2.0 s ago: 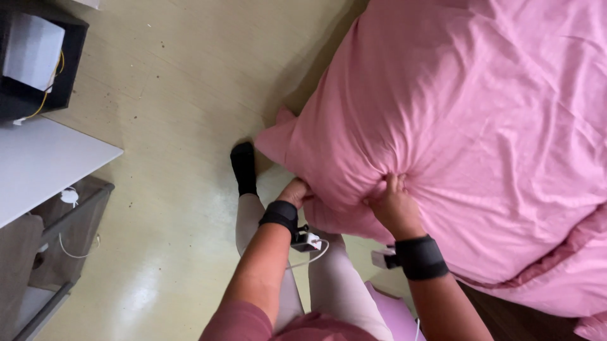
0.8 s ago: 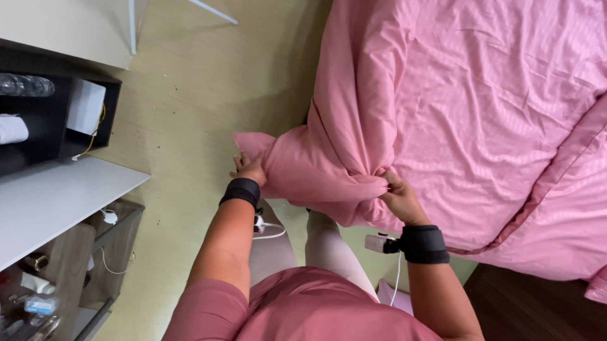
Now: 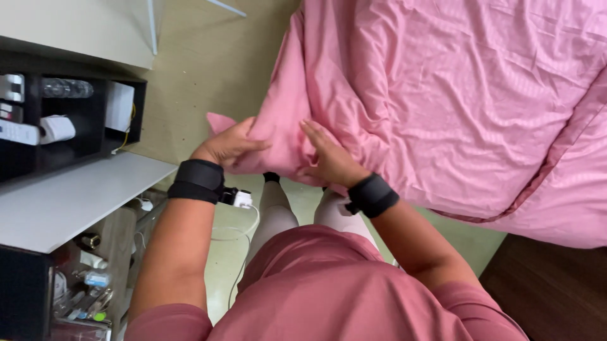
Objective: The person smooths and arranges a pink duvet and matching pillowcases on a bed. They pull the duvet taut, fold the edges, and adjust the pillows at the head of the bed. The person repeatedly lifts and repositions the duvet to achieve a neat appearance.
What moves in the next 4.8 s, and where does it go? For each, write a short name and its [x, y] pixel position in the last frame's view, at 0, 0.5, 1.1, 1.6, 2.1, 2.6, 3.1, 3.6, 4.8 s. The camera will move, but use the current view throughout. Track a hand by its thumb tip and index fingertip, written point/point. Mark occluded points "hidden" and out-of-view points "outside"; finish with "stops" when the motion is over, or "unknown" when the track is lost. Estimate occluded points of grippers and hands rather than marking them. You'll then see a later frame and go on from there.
pink duvet: [465, 90] [446, 105] [448, 107] [538, 81] [538, 81] [538, 81] [538, 81] [538, 81] [550, 88]
left hand: [271, 144]/[270, 123] [250, 149]/[250, 135] [204, 160]/[190, 144] [222, 147]/[215, 139] [295, 136]/[292, 124] [379, 135]/[375, 118] [425, 146]/[422, 132] [488, 176]/[482, 159] [525, 165]/[511, 158]
right hand: [303, 172]/[302, 128] [324, 126]/[314, 112] [330, 124]/[338, 110] [349, 152]/[356, 144] [352, 164]/[357, 153] [455, 177]/[459, 163] [488, 197]/[493, 184] [545, 230]/[550, 218] outside

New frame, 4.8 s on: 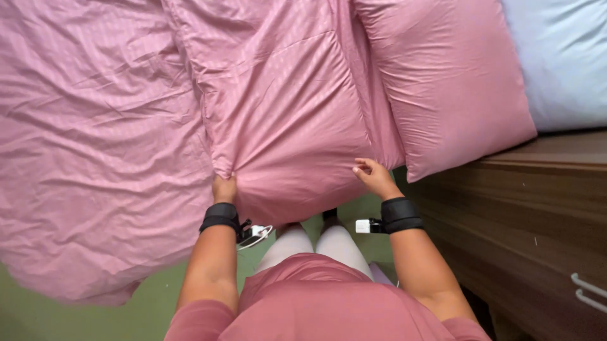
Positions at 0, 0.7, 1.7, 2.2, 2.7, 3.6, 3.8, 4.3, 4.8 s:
pink duvet: [171, 114] [168, 123] [190, 136] [196, 162] [197, 194] [194, 132] [192, 118] [195, 120] [213, 102]
left hand: [233, 173]/[225, 174] [139, 216]/[137, 220] [311, 183]/[300, 181] [306, 195]/[298, 198] [286, 244]/[279, 246] [344, 173]/[337, 153] [348, 155]/[321, 143] [321, 160]/[310, 152] [352, 145]/[339, 128]
right hand: [353, 170]/[355, 161] [348, 125]/[349, 119] [340, 191]/[334, 183] [338, 223]/[341, 212] [345, 253]/[343, 240] [335, 114]/[337, 108] [316, 83]/[318, 75] [295, 71]/[302, 68] [324, 31]/[326, 32]

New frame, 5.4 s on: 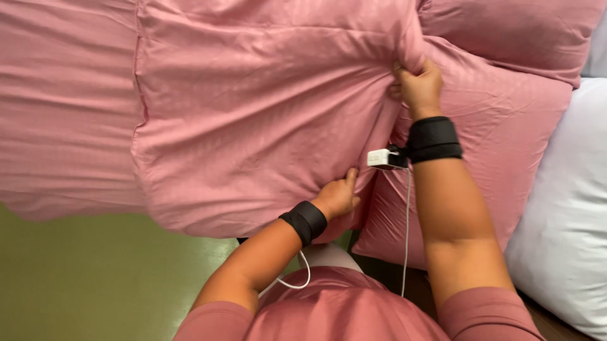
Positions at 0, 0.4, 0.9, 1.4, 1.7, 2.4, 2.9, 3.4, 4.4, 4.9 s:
pink duvet: [194, 95] [201, 98] [207, 105] [175, 131] [162, 153] [134, 144] [134, 104] [150, 81] stops
left hand: [356, 198]/[353, 170] [341, 187]/[339, 167] [319, 194]/[320, 180] [237, 208]/[235, 202] [219, 223]/[213, 214] [167, 218]/[156, 206] [167, 195]/[167, 193] [121, 208]/[125, 202] outside outside
right hand: [394, 64]/[397, 61] [364, 157]/[376, 135] [333, 216]/[333, 207] [320, 240]/[319, 237] [345, 258]/[345, 258] [294, 240]/[306, 228] [276, 242]/[280, 233] [245, 217]/[250, 203] [43, 240]/[52, 220] outside

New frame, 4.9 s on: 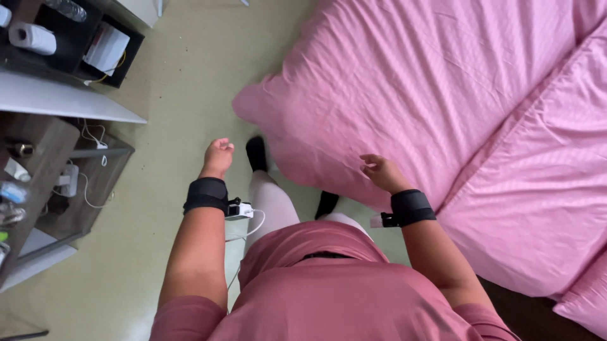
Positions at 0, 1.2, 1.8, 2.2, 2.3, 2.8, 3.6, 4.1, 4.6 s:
pink duvet: [455, 109] [426, 92] [421, 90] [433, 89] [432, 90] [436, 94] [436, 94] [436, 94] outside
left hand: [232, 145]/[227, 140] [271, 84]/[268, 82] [268, 34]/[264, 33] [277, 66]/[277, 44] [273, 71]/[271, 52] [250, 6]/outside outside outside outside
right hand: [361, 168]/[361, 158] [294, 101]/[308, 93] [333, 73]/[334, 78] [335, 75]/[341, 77] [317, 93]/[326, 85] [317, 60]/[329, 53] outside outside outside

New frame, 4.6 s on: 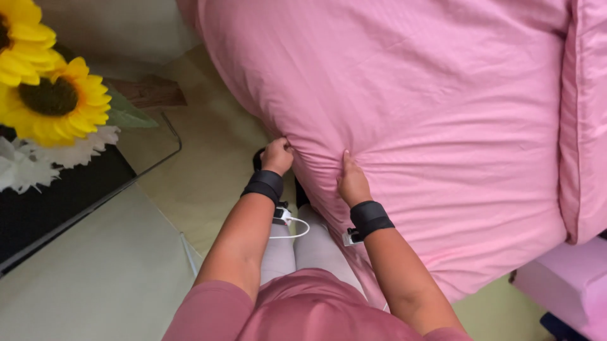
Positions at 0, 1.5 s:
pink duvet: [427, 123] [470, 111]
left hand: [292, 148]/[290, 143] [220, 143]/[218, 135]
right hand: [340, 175]/[349, 148] [320, 144]/[322, 139]

